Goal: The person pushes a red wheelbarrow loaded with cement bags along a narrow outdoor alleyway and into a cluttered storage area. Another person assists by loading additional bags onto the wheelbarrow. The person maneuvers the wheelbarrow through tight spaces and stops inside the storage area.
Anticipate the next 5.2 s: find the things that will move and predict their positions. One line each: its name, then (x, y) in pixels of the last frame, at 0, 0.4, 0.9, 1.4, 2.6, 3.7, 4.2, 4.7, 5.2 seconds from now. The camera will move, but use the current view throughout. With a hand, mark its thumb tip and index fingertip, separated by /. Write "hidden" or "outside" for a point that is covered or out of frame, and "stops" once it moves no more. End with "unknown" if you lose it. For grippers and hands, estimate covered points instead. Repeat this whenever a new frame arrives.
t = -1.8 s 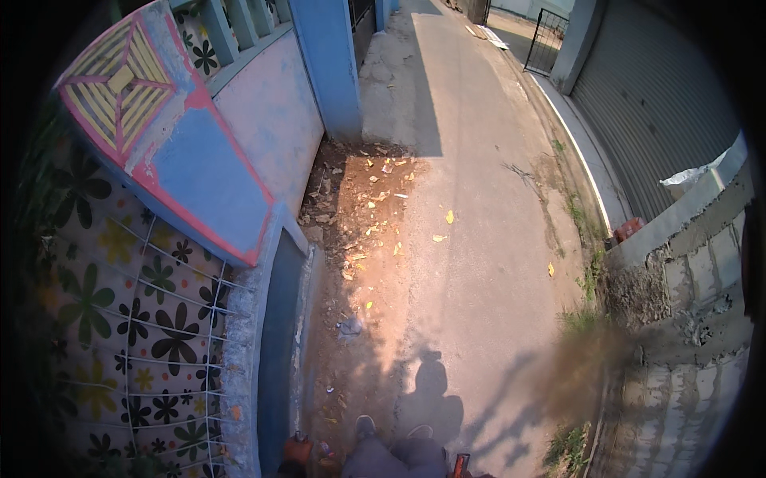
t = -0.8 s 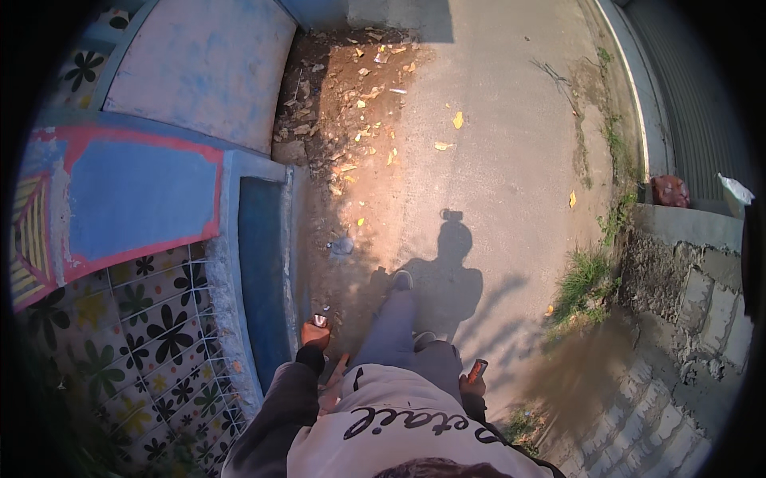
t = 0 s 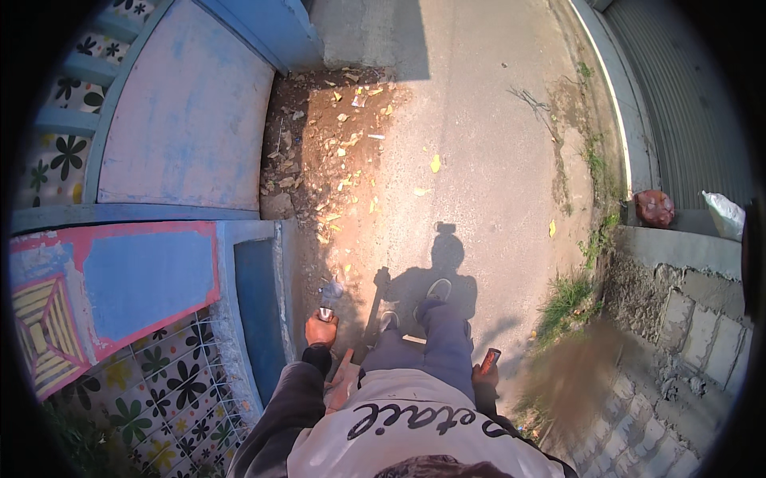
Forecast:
red wheelbarrow with cement bags: (345, 376) (351, 349) (340, 283) (361, 207) (410, 6) outside outside outside outside
left hand: (335, 317)/(325, 314) (349, 272)/(337, 272) (361, 199)/(352, 201) (375, 147)/(368, 151) (397, 8)/(393, 8) outside outside outside outside
right hand: (476, 363)/(486, 361) (499, 332)/(508, 332) (519, 266)/(527, 268) (529, 217)/(535, 220) (531, 44)/(538, 49) outside outside outside outside

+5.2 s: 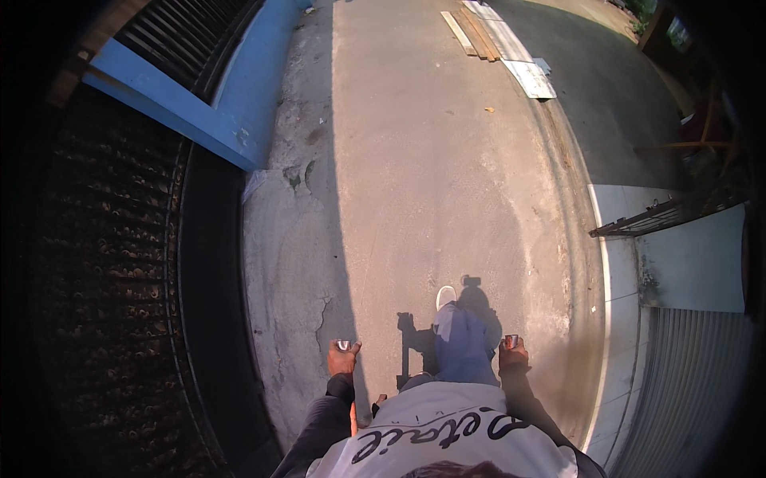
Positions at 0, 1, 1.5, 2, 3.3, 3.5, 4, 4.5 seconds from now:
red wheelbarrow with cement bags: (356, 416) (337, 143) (330, 85) (433, 32) outside outside outside outside
left hand: (356, 341)/(348, 344) (338, 136)/(338, 146) (330, 82)/(331, 92) (334, 49)/(336, 56) outside/(333, 1) outside outside outside
right hand: (503, 341)/(513, 341) (488, 138)/(497, 142) (456, 80)/(464, 83) (438, 42)/(447, 45) outside outside outside outside

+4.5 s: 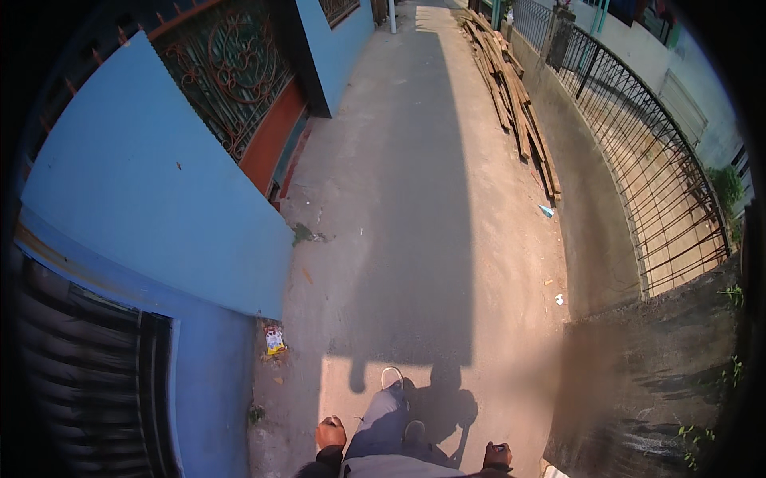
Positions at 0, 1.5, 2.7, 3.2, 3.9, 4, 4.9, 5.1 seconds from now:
red wheelbarrow with cement bags: (334, 422) (470, 109) (448, 39) (394, 26) (442, 14) (443, 13) (444, 4) (443, 2)
left hand: (334, 417)/(335, 424) (375, 104)/(375, 110) (390, 44)/(390, 47) (390, 32)/(390, 34) (403, 19)/(402, 20) (404, 17)/(404, 18) (412, 7)/(412, 8) (412, 5)/(412, 6)
right hand: (490, 445)/(494, 451) (473, 121)/(478, 123) (452, 49)/(454, 49) (444, 36)/(447, 36) (447, 23)/(448, 23) (447, 22)/(448, 21) (447, 11)/(448, 11) (446, 9)/(447, 9)

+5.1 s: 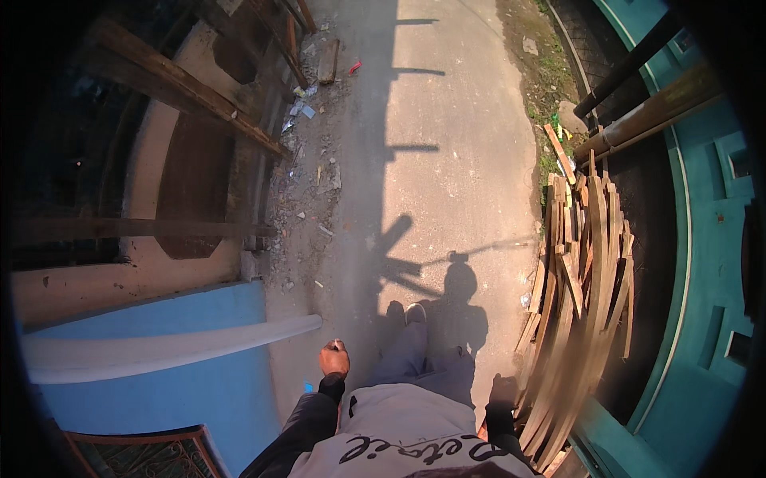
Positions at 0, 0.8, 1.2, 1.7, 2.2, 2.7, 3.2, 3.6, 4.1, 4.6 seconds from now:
red wheelbarrow with cement bags: (483, 430) (523, 150) (490, 32) outside outside outside outside outside outside outside
left hand: (338, 339)/(340, 349) (357, 109)/(357, 121) (349, 38)/(349, 45) outside/(364, 2) outside outside outside outside outside outside
right hand: (499, 374)/(503, 380) (518, 150)/(525, 155) (490, 49)/(497, 50) (477, 6)/(481, 10) outside outside outside outside outside outside

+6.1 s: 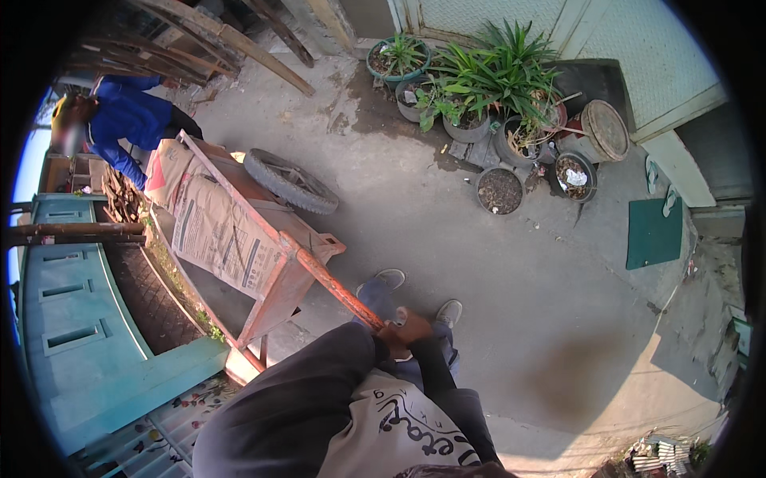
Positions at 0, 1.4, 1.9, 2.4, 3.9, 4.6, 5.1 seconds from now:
red wheelbarrow with cement bags: (239, 245) (249, 269) (228, 270) (225, 270) (183, 224) (171, 205) (175, 193)
left hand: (406, 343)/(404, 337) (377, 407)/(357, 394) (311, 421)/(308, 425) (304, 406)/(303, 412) (224, 350)/(224, 357) (175, 322)/(174, 325) (158, 303)/(158, 305)
right hand: (389, 324)/(403, 309) (409, 323)/(420, 310) (393, 303)/(405, 285) (381, 278)/(391, 259) (289, 262)/(297, 253) (238, 302)/(250, 299) (210, 305)/(219, 305)

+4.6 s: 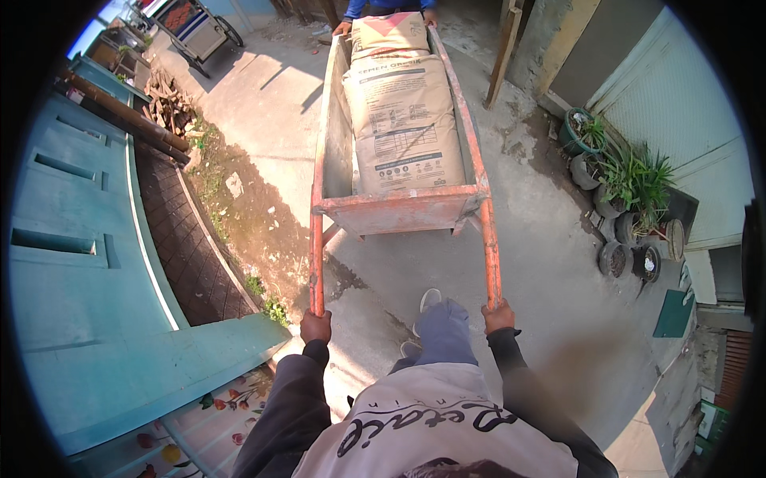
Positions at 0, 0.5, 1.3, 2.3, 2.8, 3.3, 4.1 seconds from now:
red wheelbarrow with cement bags: (397, 149) (387, 134) (384, 116) (412, 49) (430, 6) outside outside
left hand: (328, 313)/(317, 315) (282, 274)/(273, 274) (276, 243)/(268, 241) (316, 105)/(310, 106) (349, 42)/(343, 43) (378, 19)/(372, 20) outside
right hand: (483, 309)/(492, 308) (432, 305)/(444, 307) (408, 286)/(420, 289) (410, 151)/(419, 153) (437, 75)/(446, 81) (466, 64)/(471, 65) (478, 17)/(482, 19)

